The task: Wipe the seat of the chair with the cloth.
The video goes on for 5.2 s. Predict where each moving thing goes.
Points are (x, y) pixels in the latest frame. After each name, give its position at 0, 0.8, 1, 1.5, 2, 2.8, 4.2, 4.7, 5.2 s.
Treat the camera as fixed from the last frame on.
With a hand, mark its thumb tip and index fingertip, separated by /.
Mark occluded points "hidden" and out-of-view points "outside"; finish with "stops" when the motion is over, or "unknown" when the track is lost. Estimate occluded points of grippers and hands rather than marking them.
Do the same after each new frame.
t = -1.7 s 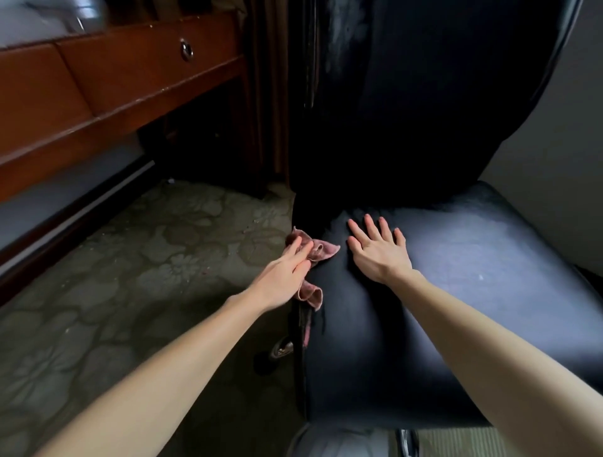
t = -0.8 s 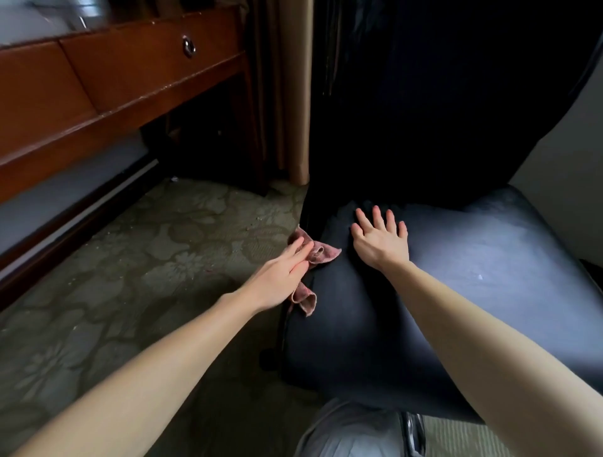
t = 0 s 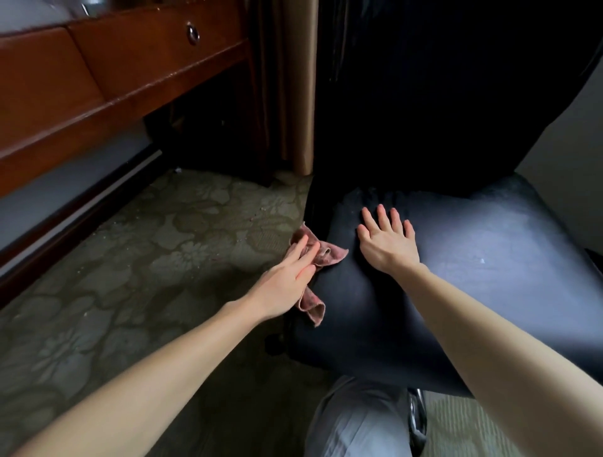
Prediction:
pink cloth: (315, 259) (316, 293) (321, 258) (316, 304) (329, 223) (334, 199) (354, 169) (349, 185) (341, 208)
left hand: (312, 261)/(320, 238) (311, 297)/(320, 268) (320, 259)/(324, 235) (314, 309)/(320, 278) (325, 224)/(323, 207) (330, 202)/(331, 185) (354, 168)/(357, 158) (346, 185)/(351, 175) (347, 221)/(342, 187)
right hand: (363, 227)/(366, 207) (362, 249)/(363, 224) (363, 251)/(364, 226) (364, 252)/(365, 226) (369, 255)/(367, 229) (391, 214)/(392, 199) (389, 212)/(393, 195) stops

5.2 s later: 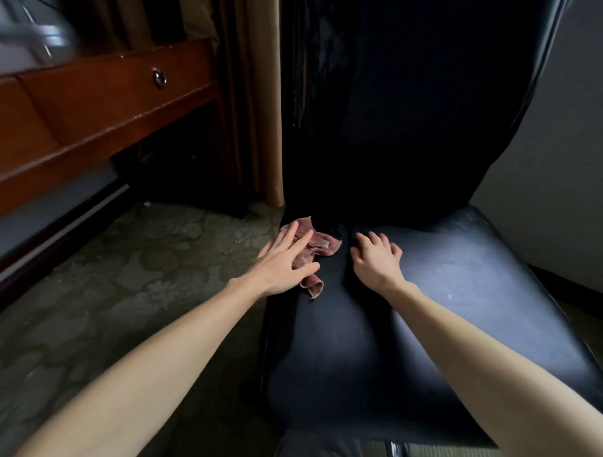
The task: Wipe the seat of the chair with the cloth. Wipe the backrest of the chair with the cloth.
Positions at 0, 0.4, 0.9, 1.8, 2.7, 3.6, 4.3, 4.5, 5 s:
pink cloth: (310, 249) (305, 248) (340, 269) (472, 157) outside outside outside outside outside
left hand: (317, 263)/(311, 227) (290, 271)/(276, 234) (302, 280)/(296, 246) (389, 112)/(372, 78) outside outside outside outside outside
right hand: (354, 248)/(358, 233) (311, 256)/(311, 247) (329, 283)/(323, 260) (487, 134)/(457, 136) outside outside outside outside outside

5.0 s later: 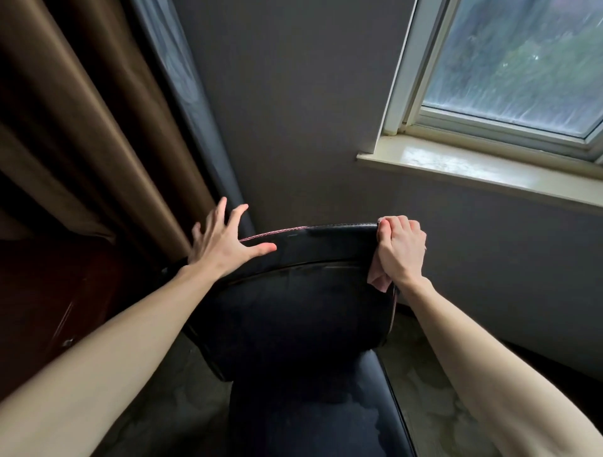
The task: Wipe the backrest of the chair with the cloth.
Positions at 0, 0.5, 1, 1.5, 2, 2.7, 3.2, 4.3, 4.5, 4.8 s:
pink cloth: (383, 259) (332, 256) (271, 259) (299, 253) (277, 254) (356, 253) (341, 249) (366, 249) (391, 252) (337, 247)
left hand: (273, 245)/(243, 204) (264, 250)/(238, 204) (240, 253)/(210, 213) (217, 265)/(188, 216) (216, 263)/(183, 220) (291, 234)/(279, 186) (306, 233)/(283, 193) stops
right hand: (387, 222)/(379, 226) (327, 227)/(327, 215) (251, 237)/(260, 245) (286, 222)/(296, 239) (267, 225)/(281, 237) (355, 222)/(360, 233) (334, 218)/(336, 232) (375, 220)/(375, 234) (398, 219)/(394, 233) (331, 217)/(332, 233)

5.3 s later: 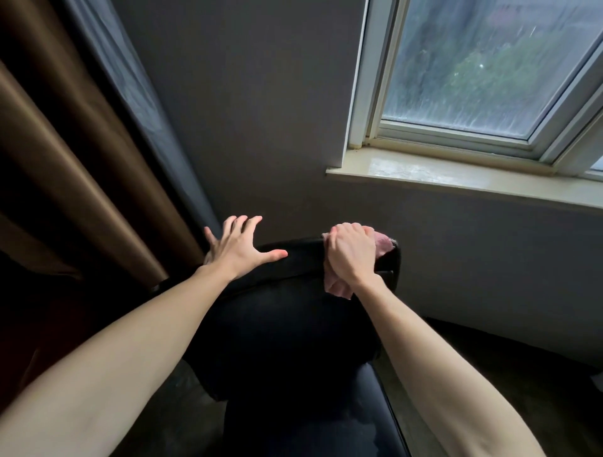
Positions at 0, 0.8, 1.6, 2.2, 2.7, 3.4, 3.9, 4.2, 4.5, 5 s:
pink cloth: (344, 261) (361, 265) (366, 263) (338, 266) (225, 288) (209, 299) (183, 312) (173, 319) (174, 318) (161, 328)
left hand: (287, 250)/(258, 215) (267, 262)/(235, 222) (270, 258)/(238, 220) (249, 267)/(222, 222) (136, 302)/(106, 266) (228, 256)/(227, 236) (187, 263)/(197, 253) (152, 276)/(162, 266) (184, 257)/(190, 253) (158, 275)/(162, 265)
right hand: (336, 233)/(335, 248) (368, 233)/(369, 246) (371, 233)/(373, 243) (330, 234)/(335, 246) (204, 265)/(212, 274) (266, 252)/(263, 243) (261, 254)/(260, 252) (256, 257)/(253, 256) (248, 258)/(249, 256) (238, 260)/(243, 257)

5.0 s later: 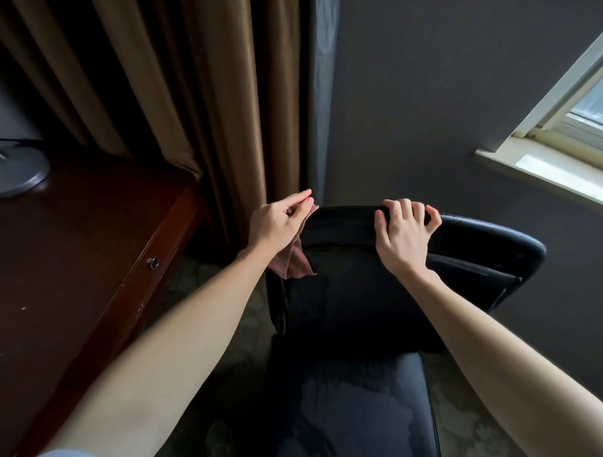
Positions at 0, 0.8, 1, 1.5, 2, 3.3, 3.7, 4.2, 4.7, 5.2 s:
pink cloth: (293, 247) (261, 267) (253, 270) (244, 284) (249, 302) (232, 363) (229, 376) (232, 341) (236, 378) (236, 315)
left hand: (309, 197)/(309, 189) (270, 241)/(267, 217) (261, 239)/(260, 220) (249, 253)/(252, 251) (242, 274)/(249, 268) (220, 348)/(238, 326) (217, 361)/(230, 345) (210, 325)/(221, 316) (226, 355)/(238, 357) (197, 304)/(213, 283)
right hand: (384, 211)/(385, 210) (331, 221)/(344, 205) (312, 256)/(352, 234) (287, 263)/(334, 248) (281, 289)/(318, 267) (257, 326)/(280, 302) (252, 335)/(271, 312) (257, 328)/(272, 310) (256, 339)/(264, 322) (253, 348)/(263, 327)

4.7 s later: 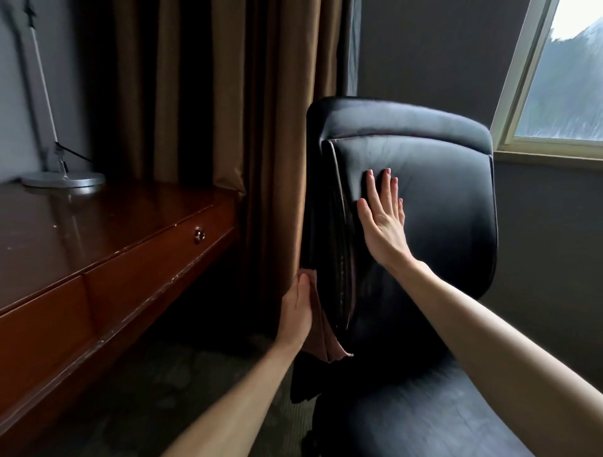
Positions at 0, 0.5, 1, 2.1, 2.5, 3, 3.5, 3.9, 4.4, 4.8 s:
pink cloth: (318, 320) (332, 186) (329, 236) (321, 331) (324, 290) (330, 263) (319, 316) (333, 194) (323, 285) (314, 266)
left hand: (306, 278)/(322, 278) (310, 136)/(316, 139) (313, 190)/(321, 182) (306, 289)/(313, 291) (313, 247)/(329, 246) (319, 220)/(329, 219) (308, 271)/(322, 273) (314, 141)/(322, 142) (313, 240)/(324, 237) (300, 211)/(306, 199)
right hand: (360, 200)/(370, 171) (361, 201)/(370, 172) (366, 200)/(369, 173) (360, 205)/(370, 177) (361, 206)/(372, 177) (358, 210)/(370, 183) (359, 213)/(367, 184) (368, 212)/(371, 185) (360, 214)/(365, 187) (353, 216)/(357, 192)

